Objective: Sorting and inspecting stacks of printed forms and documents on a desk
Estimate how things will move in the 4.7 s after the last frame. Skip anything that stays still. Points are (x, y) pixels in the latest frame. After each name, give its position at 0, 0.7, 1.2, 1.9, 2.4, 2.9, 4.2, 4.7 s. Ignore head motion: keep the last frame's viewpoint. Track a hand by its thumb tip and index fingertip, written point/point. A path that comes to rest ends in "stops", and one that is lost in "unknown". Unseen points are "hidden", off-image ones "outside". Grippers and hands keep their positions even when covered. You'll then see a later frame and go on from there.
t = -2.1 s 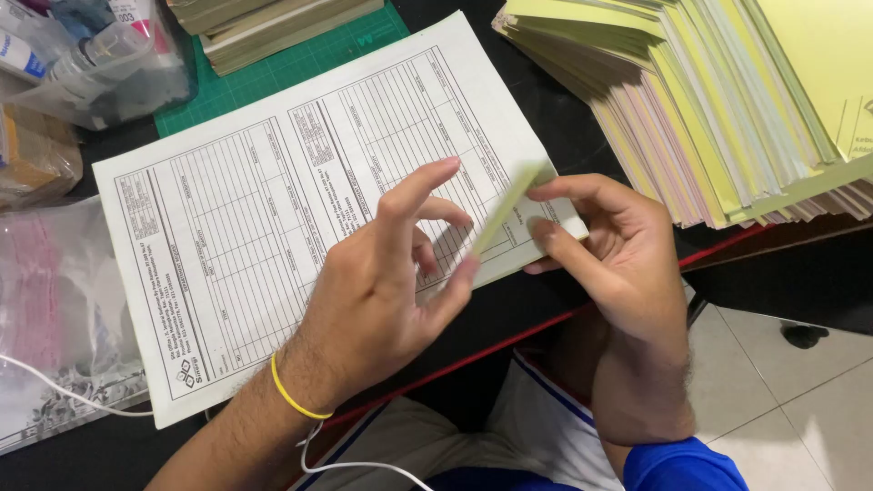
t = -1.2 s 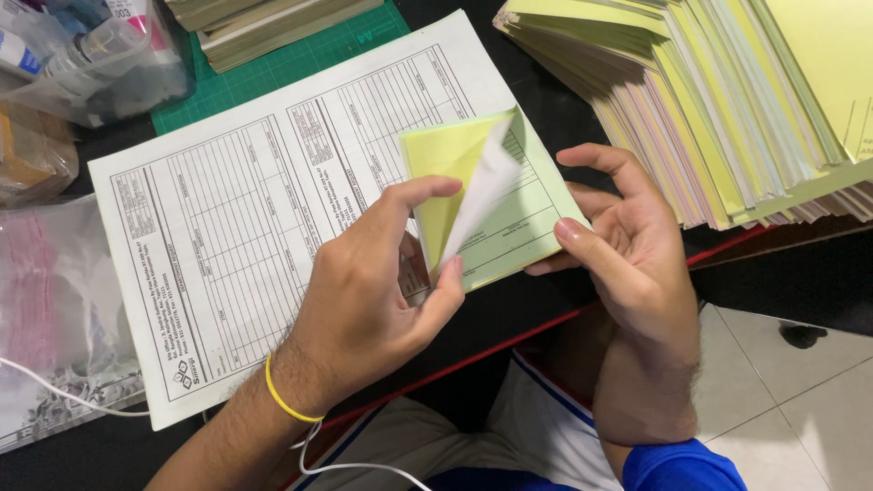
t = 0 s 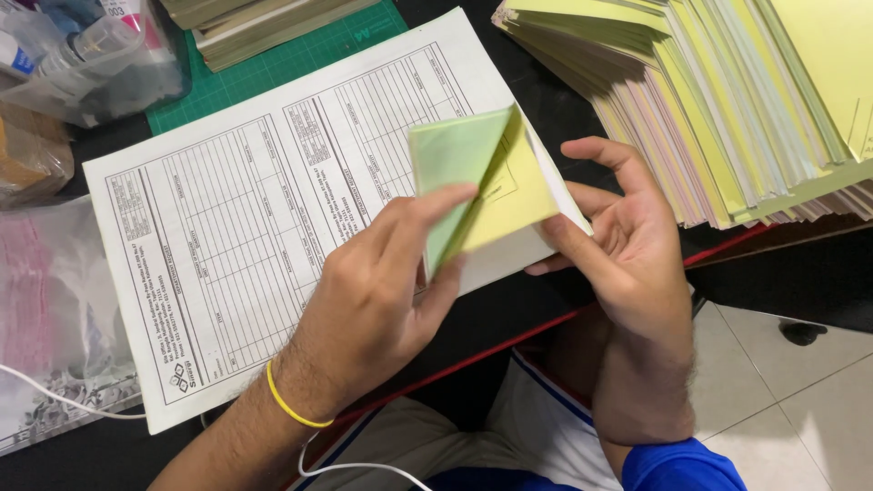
left hand: (460, 254)/(468, 192) (497, 283)/(472, 189) (488, 276)/(463, 185) (423, 249)/(477, 188) (441, 229)/(430, 239) (425, 233)/(466, 195) (479, 264)/(458, 195) (492, 283)/(456, 195)
right hand: (546, 219)/(566, 150) (559, 218)/(540, 192) (547, 217)/(565, 247) (547, 219)/(555, 242) (551, 216)/(559, 242) (543, 216)/(566, 246) (545, 218)/(546, 161) (554, 215)/(567, 236)

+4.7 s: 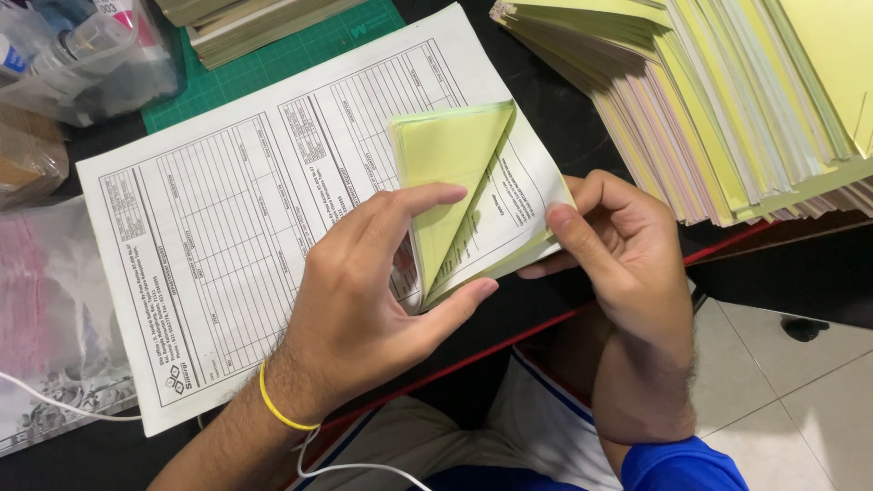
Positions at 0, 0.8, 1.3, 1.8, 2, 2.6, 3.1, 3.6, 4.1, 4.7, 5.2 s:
left hand: (490, 283)/(453, 194) (483, 268)/(473, 208) (474, 259)/(460, 220) (448, 243)/(443, 240) (454, 245)/(445, 249) (470, 257)/(479, 205) (476, 275)/(460, 196) (442, 239)/(444, 201) (427, 221)/(408, 243) (489, 280)/(432, 233) (457, 253)/(477, 202)
right hand: (552, 213)/(566, 235) (543, 230)/(562, 178) (567, 212)/(541, 211) (557, 212)/(548, 232) (560, 218)/(539, 232) (537, 230)/(563, 198) (549, 213)/(562, 245) (549, 226)/(559, 172) (544, 223)/(555, 154) (571, 223)/(522, 205) (546, 230)/(552, 165)

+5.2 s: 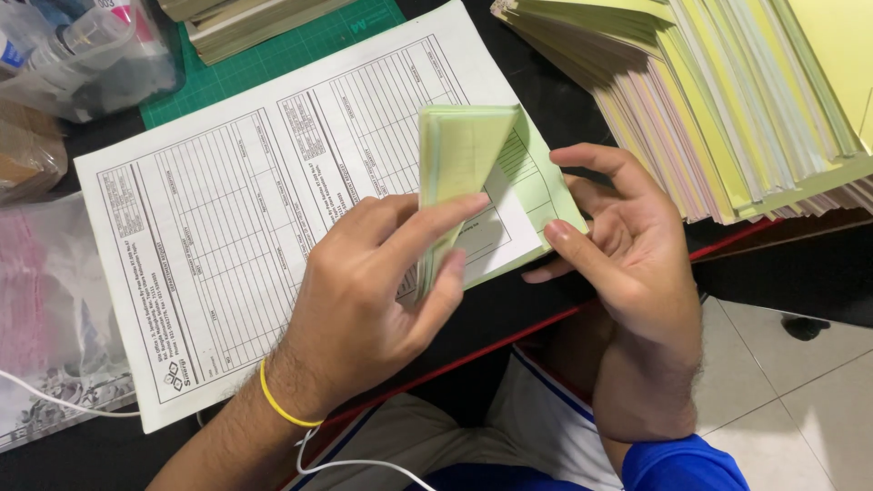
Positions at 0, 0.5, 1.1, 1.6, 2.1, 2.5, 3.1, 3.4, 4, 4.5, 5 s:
bundle of white, green and yellow printed forms: (322, 213) (321, 213) (324, 213) (322, 213) (321, 213) (320, 213) (321, 213) (321, 212) (320, 212) (321, 212) (287, 227)
left hand: (457, 250)/(477, 199) (425, 258)/(443, 172) (430, 270)/(448, 184) (464, 254)/(466, 196) (489, 277)/(464, 195) (468, 259)/(465, 196) (486, 274)/(466, 194) (466, 256)/(463, 194) (475, 264)/(464, 196) (437, 231)/(429, 238) (422, 231)/(371, 168)
right hand: (547, 228)/(552, 162) (564, 216)/(538, 163) (548, 208)/(564, 152) (549, 222)/(568, 151) (553, 210)/(556, 160) (566, 217)/(568, 190) (560, 209)/(543, 223) (554, 215)/(566, 241) (566, 209)/(570, 241) (583, 213)/(577, 230) (585, 277)/(510, 244)

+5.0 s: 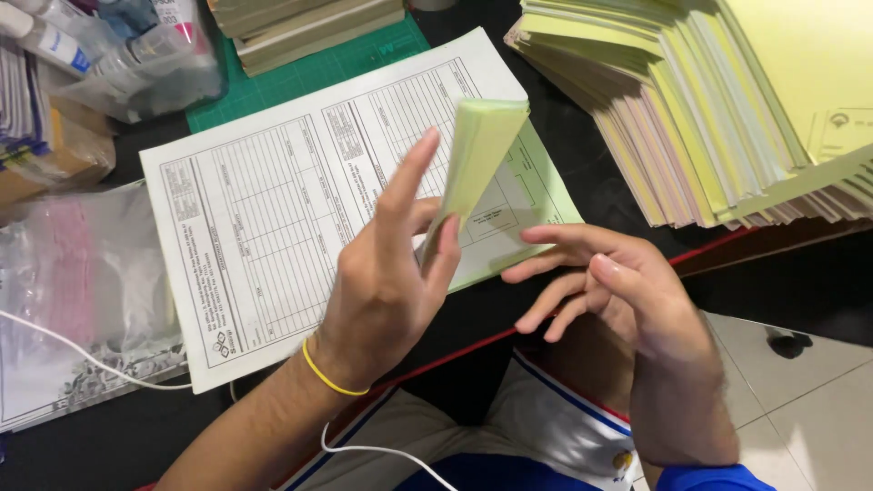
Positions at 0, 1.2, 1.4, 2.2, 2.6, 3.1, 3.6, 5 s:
bundle of white, green and yellow printed forms: (348, 207) (454, 383) (483, 410) (577, 254) (568, 213) (557, 162) (560, 169) (491, 327)
left hand: (454, 218)/(424, 159) (359, 461)/(350, 384) outside/(381, 424) (410, 343)/(337, 297) (437, 303)/(338, 247) (447, 281)/(379, 238) unknown
right hand: (589, 259)/(523, 237) (552, 392)/(517, 359) (545, 343)/(510, 310) (723, 264)/(765, 236) (721, 246)/(719, 212) (696, 218)/(697, 172) (724, 188)/(711, 158) (687, 281)/(676, 254)

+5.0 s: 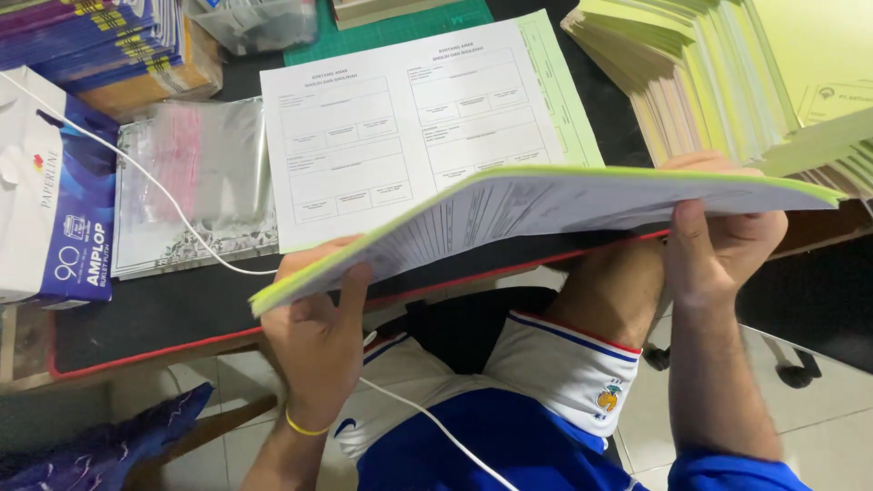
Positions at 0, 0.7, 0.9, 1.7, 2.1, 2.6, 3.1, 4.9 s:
bundle of white, green and yellow printed forms: (525, 218) (515, 192) (513, 188) (713, 149) outside outside (855, 96) outside
left hand: (358, 264)/(352, 253) (359, 251)/(319, 270) (362, 240)/(292, 200) (696, 39)/(627, 59) (793, 39)/(771, 25) outside (751, 44)/(749, 15) outside
right hand: (688, 202)/(684, 188) (668, 196)/(705, 142) (670, 196)/(669, 169) (853, 175)/outside outside outside outside outside

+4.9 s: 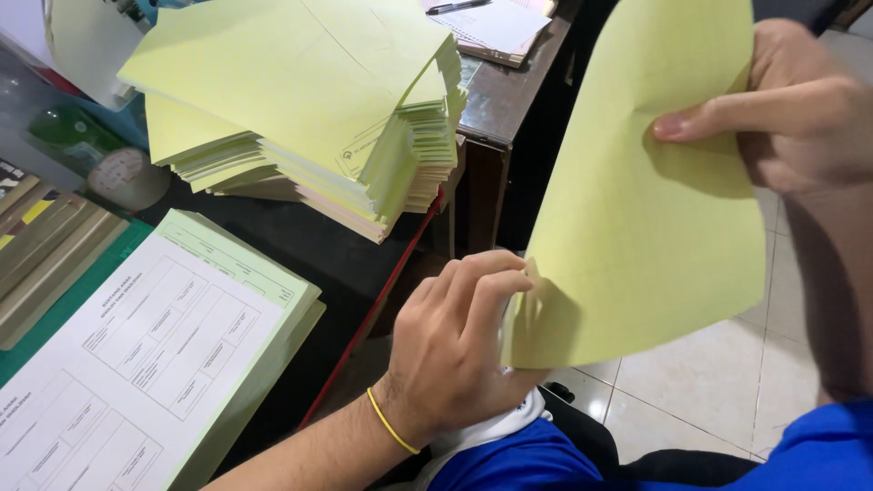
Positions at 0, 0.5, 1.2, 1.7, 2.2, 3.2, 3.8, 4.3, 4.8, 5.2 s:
bundle of white, green and yellow printed forms: (648, 198) (603, 193) (325, 22) (297, 61) (317, 62) (293, 69) (305, 70) (329, 100) (329, 100) hidden
left hand: (556, 375)/(526, 280) (432, 265)/(438, 225) (179, 39)/(152, 44) (184, 66)/(155, 69) (195, 70)/(163, 86) (168, 72)/(166, 85) (148, 72)/(114, 76) outside outside outside

